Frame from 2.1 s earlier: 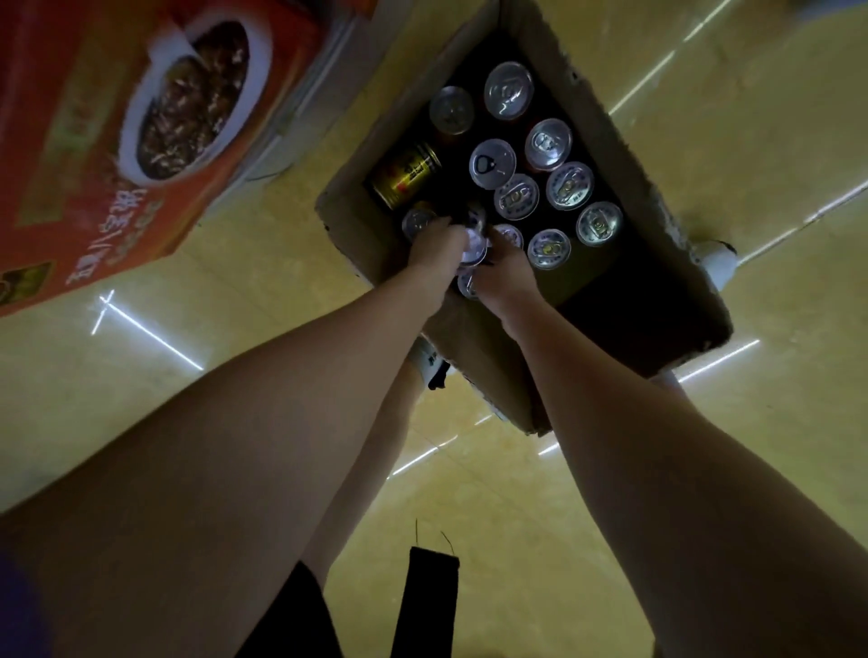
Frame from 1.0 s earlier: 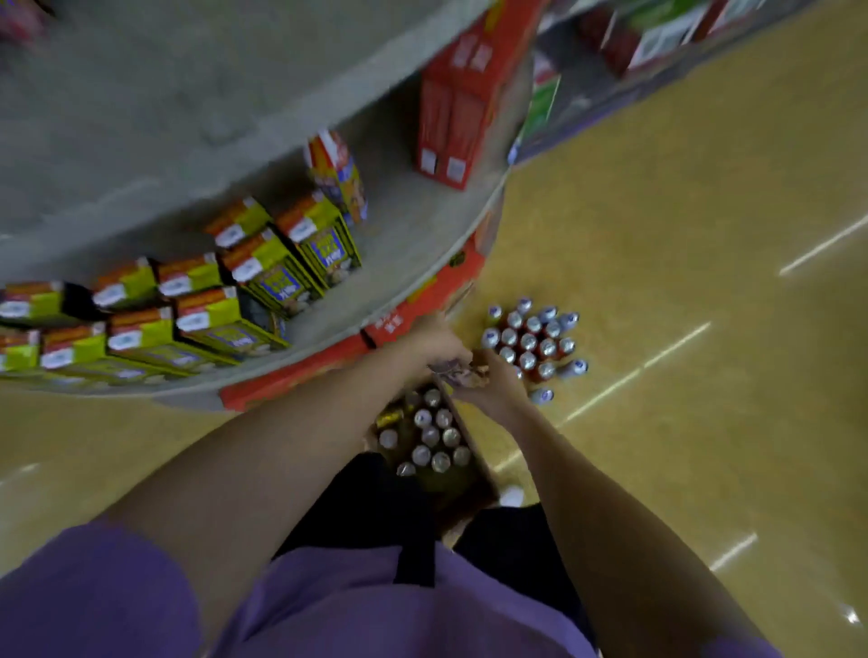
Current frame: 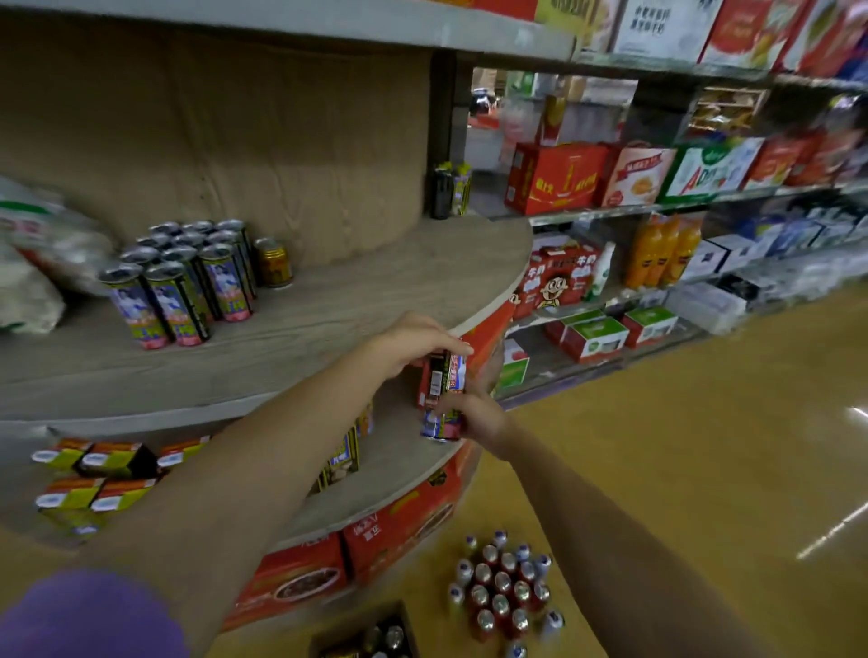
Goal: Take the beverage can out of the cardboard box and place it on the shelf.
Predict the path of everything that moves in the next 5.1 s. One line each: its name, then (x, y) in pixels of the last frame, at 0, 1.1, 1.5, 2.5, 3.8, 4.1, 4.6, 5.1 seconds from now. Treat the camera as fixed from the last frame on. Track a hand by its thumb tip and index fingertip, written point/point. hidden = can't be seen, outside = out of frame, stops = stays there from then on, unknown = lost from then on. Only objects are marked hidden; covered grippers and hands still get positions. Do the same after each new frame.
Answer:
tall yellow-black coconut drink can: (443, 395) (241, 317) (219, 309) (208, 298) stops
left hand: (472, 353)/(458, 349) (248, 311)/(251, 279) (208, 284)/(217, 279) (230, 268)/(235, 274) (451, 481)/(449, 487) (431, 538)/(429, 544) (371, 625)/(374, 625) outside/(360, 654)
right hand: (430, 417)/(425, 395) (227, 345)/(266, 322) (213, 337)/(253, 314) (270, 328)/(273, 316) (484, 506)/(478, 499) (478, 567)/(474, 561) outside/(408, 655) outside

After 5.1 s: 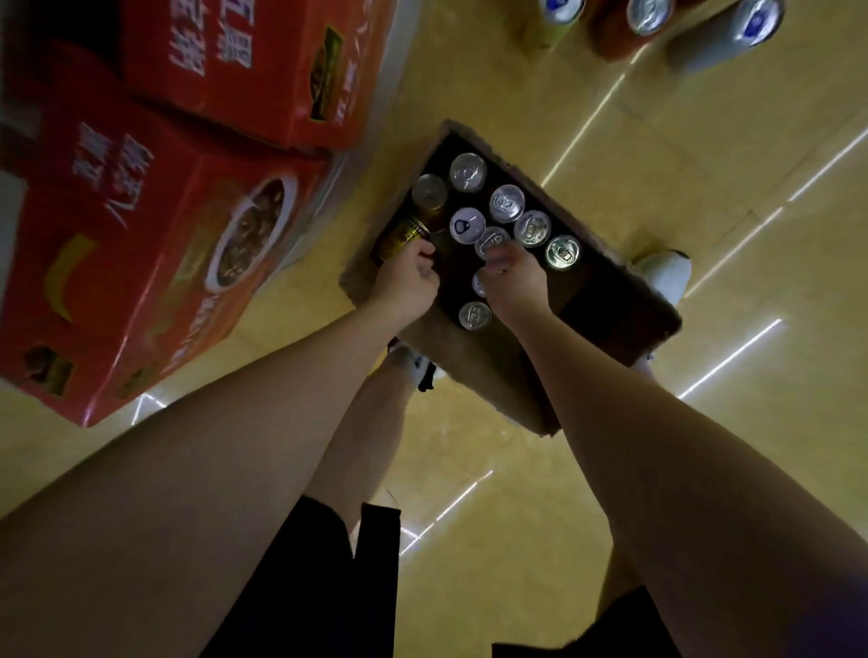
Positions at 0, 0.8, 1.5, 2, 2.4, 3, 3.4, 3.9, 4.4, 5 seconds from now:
tall yellow-black coconut drink can: (467, 227) (464, 218) (525, 291) hidden hidden hidden hidden hidden hidden hidden
left hand: (430, 270)/(432, 250) (425, 254)/(430, 236) (420, 292)/(431, 243) unknown
right hand: (488, 275)/(485, 260) (456, 234)/(475, 184) (518, 336)/(534, 233) unknown

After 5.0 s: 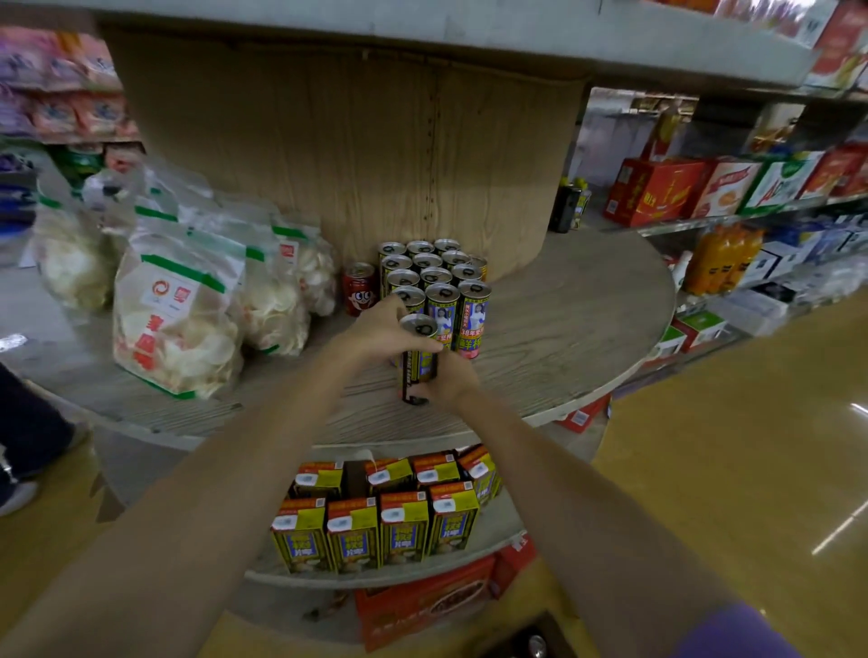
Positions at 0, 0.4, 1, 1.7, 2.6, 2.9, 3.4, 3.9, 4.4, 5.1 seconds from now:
left hand: (445, 350)/(415, 326) (455, 332)/(414, 320) (429, 334)/(407, 337) (611, 435)/(611, 443) (671, 636)/(668, 640) outside outside outside outside outside
right hand: (410, 389)/(425, 358) (399, 382)/(426, 357) (442, 375)/(450, 366) (658, 472)/(651, 471) outside outside outside outside outside outside

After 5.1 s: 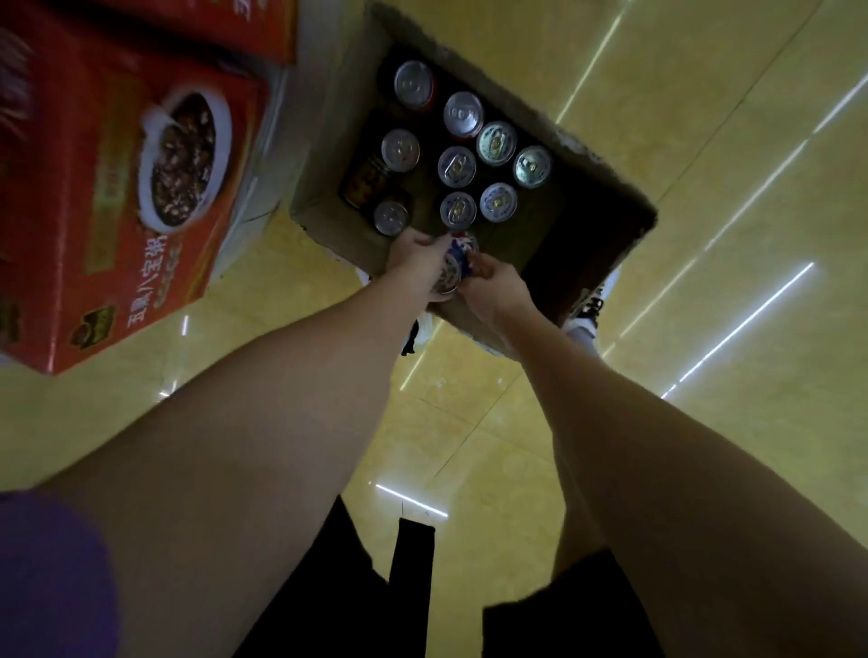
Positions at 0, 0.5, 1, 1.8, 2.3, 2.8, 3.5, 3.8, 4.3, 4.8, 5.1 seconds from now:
short red cartoon-face milk can: (452, 266) (415, 299) hidden hidden hidden hidden hidden hidden hidden hidden hidden
left hand: (454, 239)/(443, 247) (505, 188)/(384, 244) unknown
right hand: (462, 286)/(461, 258) (567, 366)/(507, 205) unknown

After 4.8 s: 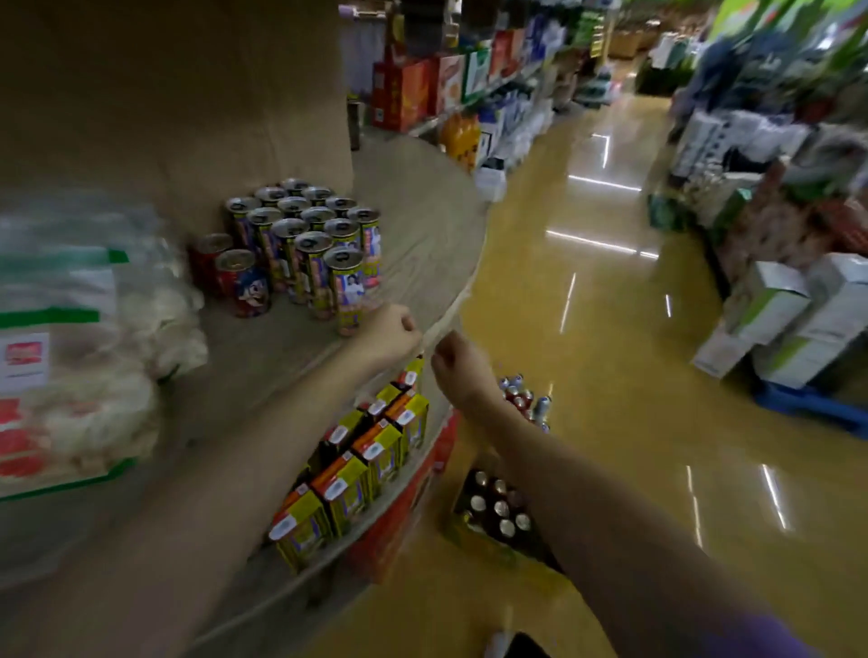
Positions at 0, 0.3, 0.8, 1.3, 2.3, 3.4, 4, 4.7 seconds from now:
short red cartoon-face milk can: (507, 528) (507, 528) (507, 528) (507, 528) (507, 528) (524, 486) (537, 374) (570, 284)
left hand: (414, 334)/(414, 341) (528, 364)/(530, 373) (614, 432)/(615, 436) (558, 445)/(559, 449) (501, 531)/(501, 530) (526, 475)/(516, 483) (553, 354)/(543, 370) (582, 257)/(570, 286)
right hand: (439, 356)/(439, 358) (556, 386)/(557, 390) (651, 468)/(646, 467) (602, 468)/(598, 471) (531, 532)/(529, 536) (527, 481)/(527, 495) (545, 365)/(549, 385) (578, 271)/(570, 278)

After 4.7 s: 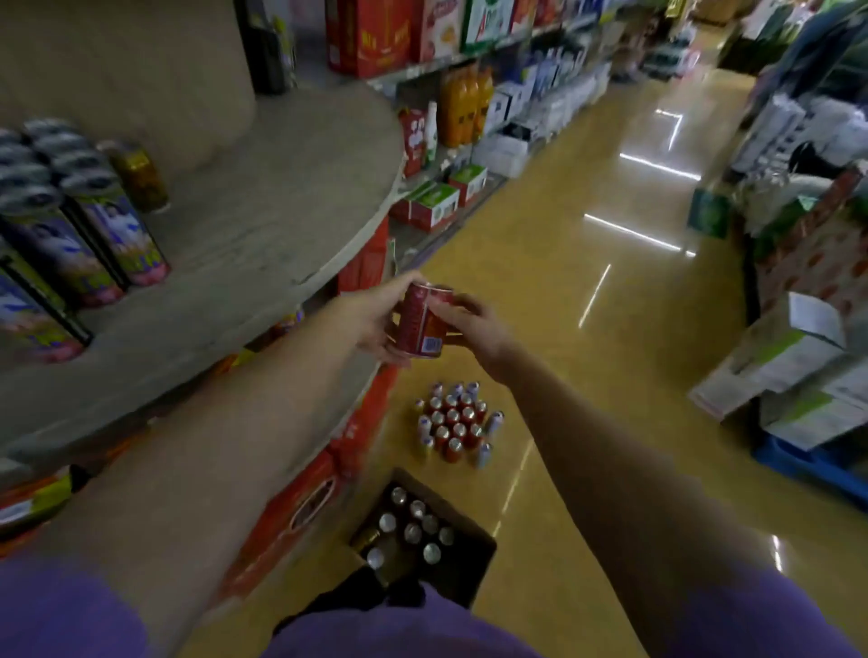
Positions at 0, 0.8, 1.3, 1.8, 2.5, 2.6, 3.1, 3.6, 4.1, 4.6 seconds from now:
short red cartoon-face milk can: (423, 320) (302, 332) outside outside outside outside outside outside hidden hidden
left hand: (438, 286)/(430, 321) (322, 324)/(301, 296) outside outside outside outside outside (229, 405)/(238, 405) (422, 449)/(417, 450) (418, 455)/(419, 455)
right hand: (429, 306)/(433, 310) (278, 370)/(325, 320) outside/(47, 368) outside outside outside outside (285, 427)/(284, 430) (457, 470)/(460, 478) (454, 486)/(455, 488)

